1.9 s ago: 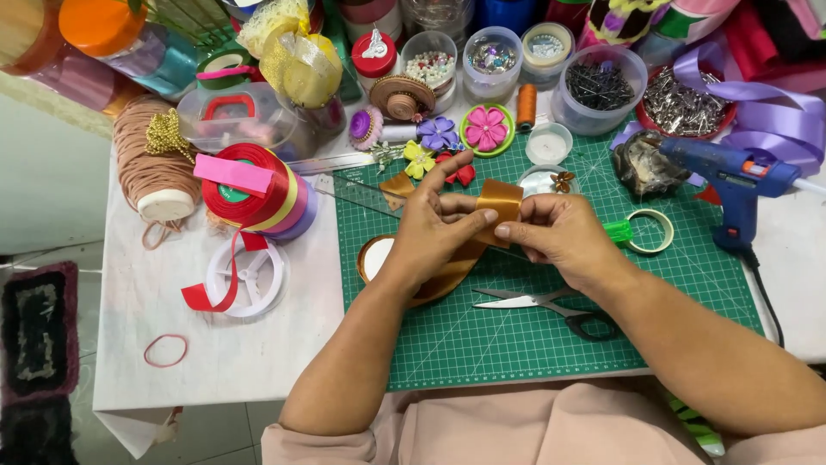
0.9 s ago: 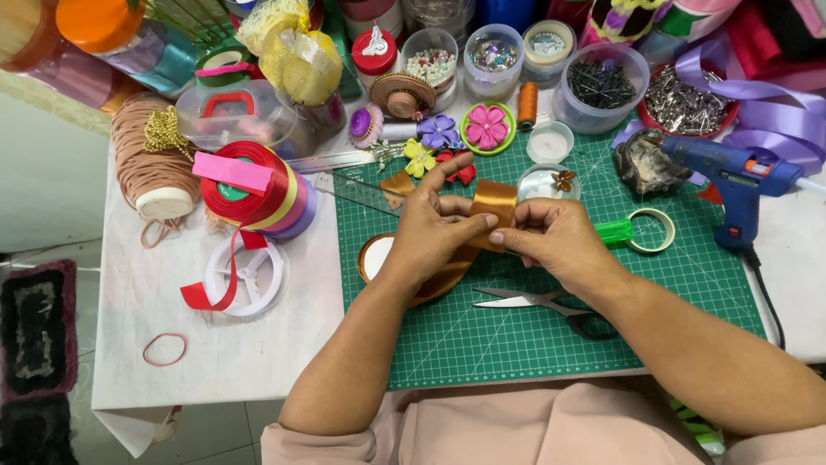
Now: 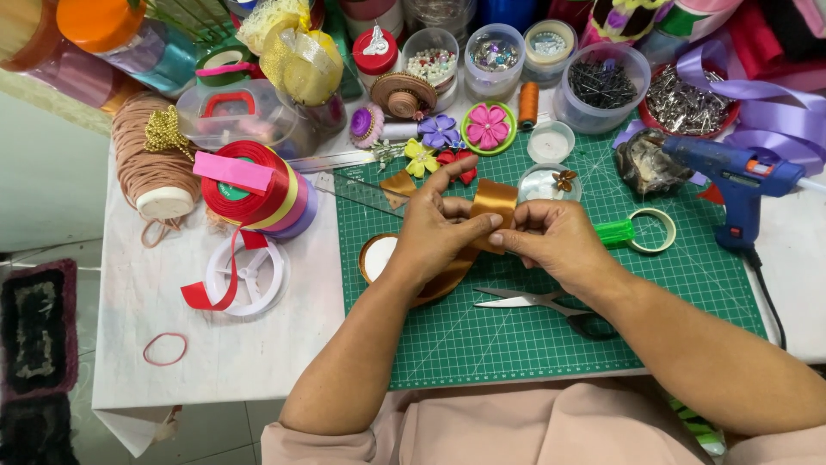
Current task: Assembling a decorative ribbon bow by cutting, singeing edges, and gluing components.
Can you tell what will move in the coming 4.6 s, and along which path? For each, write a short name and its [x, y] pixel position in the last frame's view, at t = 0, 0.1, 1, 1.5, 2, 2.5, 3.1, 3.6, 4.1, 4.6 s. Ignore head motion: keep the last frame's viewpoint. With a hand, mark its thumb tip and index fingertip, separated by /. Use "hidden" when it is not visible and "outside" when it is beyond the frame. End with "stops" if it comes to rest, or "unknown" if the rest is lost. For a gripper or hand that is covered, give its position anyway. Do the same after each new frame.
gold satin ribbon: [492, 212] [491, 212] [488, 238] [484, 241] [487, 248] [495, 249] stops
black-handled scissors: [545, 301] [545, 301] [567, 307] [581, 319] [553, 326] stops
left hand: [501, 223]/[479, 158] [502, 222]/[480, 156] [487, 254]/[482, 167] [482, 255]/[480, 161] [487, 268]/[488, 172] [491, 270]/[487, 173] [488, 272]/[489, 175] stops
right hand: [492, 238]/[507, 235] [493, 237]/[506, 234] [616, 334]/[620, 301] [593, 355]/[582, 344] [559, 360]/[547, 346] [554, 352]/[557, 349] [556, 346]/[562, 348] [559, 338]/[566, 347] [556, 349]/[569, 348] [552, 350]/[570, 353]

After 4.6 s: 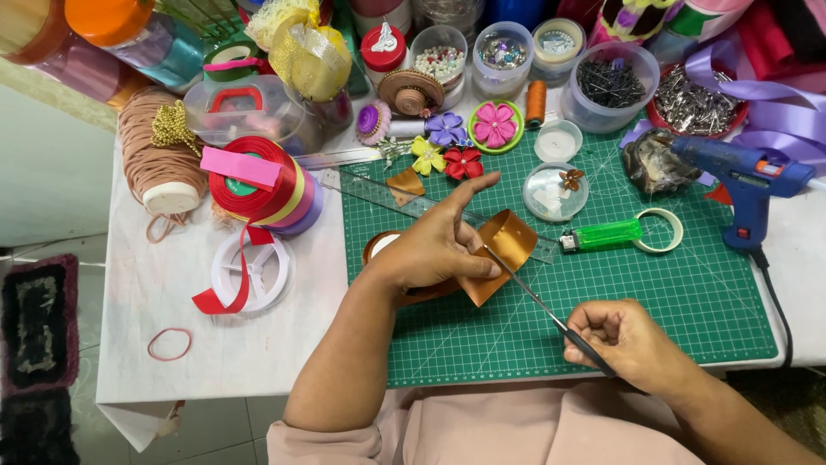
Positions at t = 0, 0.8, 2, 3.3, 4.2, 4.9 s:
gold satin ribbon: [501, 249] [503, 248] [493, 253] [492, 214] [519, 252] [510, 267]
small gold ribbon piece: hidden hidden [475, 215] [459, 196] [440, 174] [482, 193]
left hand: [497, 271]/[500, 176] [495, 273]/[502, 179] [470, 200]/[451, 134] [446, 191]/[434, 131] [460, 171]/[448, 148] [480, 194]/[480, 172]
right hand: [557, 349]/[575, 352] [568, 330]/[570, 345] [583, 290]/[584, 253] [549, 173]/[523, 158] [537, 183]/[562, 214] [512, 223]/[521, 222]

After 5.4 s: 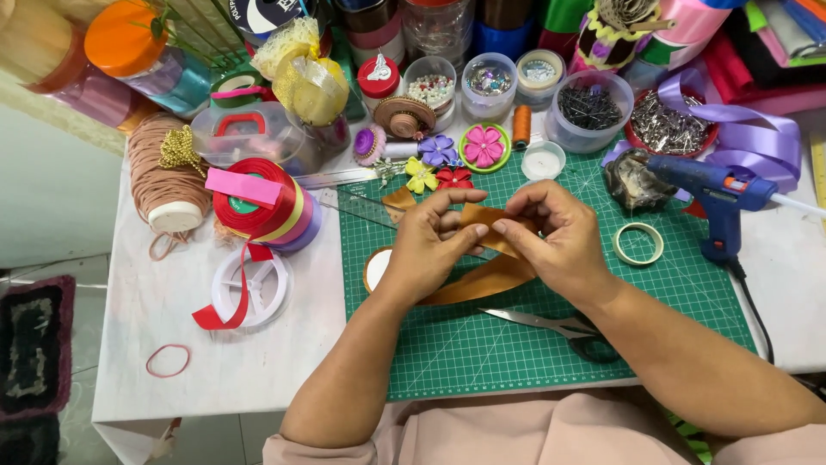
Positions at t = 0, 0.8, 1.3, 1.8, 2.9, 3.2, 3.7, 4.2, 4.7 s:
gold satin ribbon: [501, 269] [499, 267] [500, 267] [500, 268] [485, 265] [485, 264] [480, 270] [484, 261] [464, 237]
small gold ribbon piece: [478, 218] [483, 218] [485, 219] [483, 222] [478, 226] [477, 227] [473, 228] [477, 233] [452, 206]
left hand: [484, 230]/[483, 196] [479, 228]/[455, 163] [479, 229]/[457, 163] [484, 232]/[463, 165] [471, 230]/[444, 162] [472, 233]/[452, 167] [478, 251]/[465, 180] [475, 235]/[451, 169] [450, 204]/[417, 151]
right hand: [501, 221]/[511, 207] [495, 223]/[502, 193] [495, 225]/[503, 196] [494, 229]/[500, 199] [493, 239]/[487, 205] [496, 241]/[491, 206] [492, 251]/[485, 220] [547, 256]/[542, 237] [593, 366]/[599, 337]

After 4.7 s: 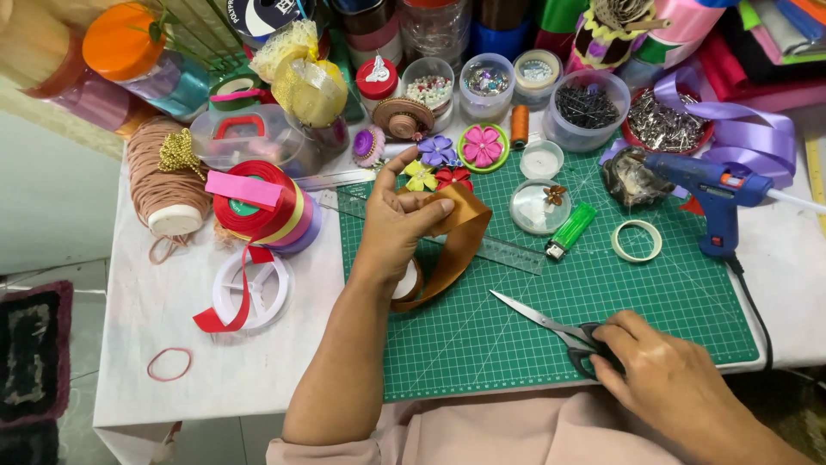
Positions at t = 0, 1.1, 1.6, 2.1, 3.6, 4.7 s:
gold satin ribbon: [465, 235] [469, 239] [475, 252] [474, 252] [472, 252] [465, 251]
black-handled scissors: [565, 332] [538, 310] [525, 285] stops
small gold ribbon piece: [452, 204] [453, 207] [473, 222] [472, 220] [468, 219] [463, 218]
left hand: [450, 203]/[417, 150] [450, 200]/[432, 164] [474, 222]/[453, 171] [473, 220]/[449, 170] stops
right hand: [594, 362]/[599, 333] [564, 349]/[534, 351] [530, 318]/[514, 319] [525, 314]/[512, 314] [525, 316]/[520, 314] [518, 314]/[524, 319]

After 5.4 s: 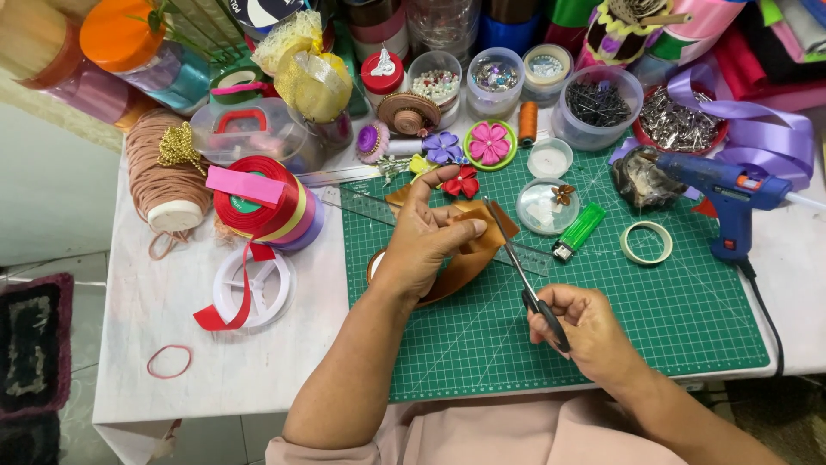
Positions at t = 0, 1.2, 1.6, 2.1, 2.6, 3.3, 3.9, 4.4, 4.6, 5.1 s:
gold satin ribbon: [472, 256] [475, 258] [475, 258] [482, 272] [507, 264] [503, 270] [488, 339] [480, 351] stops
black-handled scissors: [529, 289] [556, 310] stops
small gold ribbon piece: [398, 196] [398, 196] [398, 196] [398, 196] [398, 196] [398, 196] [405, 198] [411, 199] [412, 201] [442, 217]
small gold ribbon piece: [475, 223] [444, 194] [445, 200] [423, 184] [495, 211] [528, 222] hidden hidden hidden hidden
left hand: [481, 224]/[460, 172] [437, 191]/[421, 161] [437, 198]/[437, 197] [435, 179]/[432, 170] [495, 215]/[489, 211] [522, 245]/[507, 202] [413, 191]/[422, 181] [406, 197]/[402, 174] [407, 200]/[402, 188] [442, 221]/[439, 205]
right hand: [526, 318]/[532, 324] [590, 330]/[587, 304] [577, 264]/[570, 245] [524, 217]/[522, 220] [518, 233]/[516, 226] [519, 233]/[526, 193] [545, 322]/[541, 318] [543, 366]/[538, 362] stops

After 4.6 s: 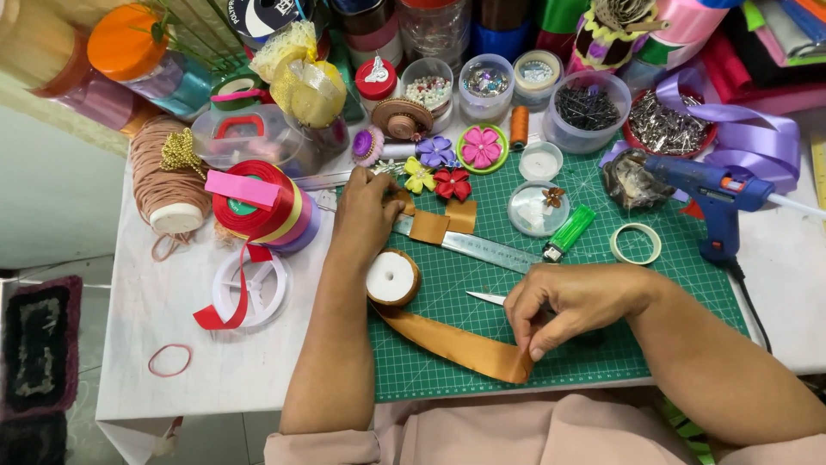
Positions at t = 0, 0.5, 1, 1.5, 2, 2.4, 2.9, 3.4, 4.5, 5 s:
gold satin ribbon: [467, 349] [467, 349] [466, 348] [467, 347] [489, 293] [480, 280] [473, 272] [438, 248] [476, 318] [519, 287]
gold ribbon spool with white core: [391, 278] [391, 278] [391, 278] [391, 278] [391, 278] [391, 278] [391, 278] [391, 278] [399, 280] [414, 277]
small gold ribbon piece: [404, 203] [431, 218] [430, 225] [461, 217] stops
small gold ribbon piece: [429, 227] [436, 228] [432, 231] [463, 224] stops
small gold ribbon piece: hidden hidden hidden hidden hidden hidden [499, 225] [490, 195] [476, 204] [476, 204]
left hand: [399, 202]/[395, 191] [432, 223]/[429, 207] [427, 229]/[419, 216] [464, 218]/[450, 182] [515, 288]/[499, 263] [501, 252]/[495, 248] [486, 247]/[484, 235] [447, 212]/[442, 208] [423, 306]/[395, 240] [435, 293]/[417, 242]
right hand: [526, 363]/[523, 359] [526, 362]/[525, 358] [525, 361]/[523, 358] [516, 353]/[513, 348] [501, 254]/[501, 250] [510, 232]/[510, 229] [510, 228]/[510, 225] [503, 201]/[495, 193] [483, 355]/[476, 350] [525, 322]/[506, 310]

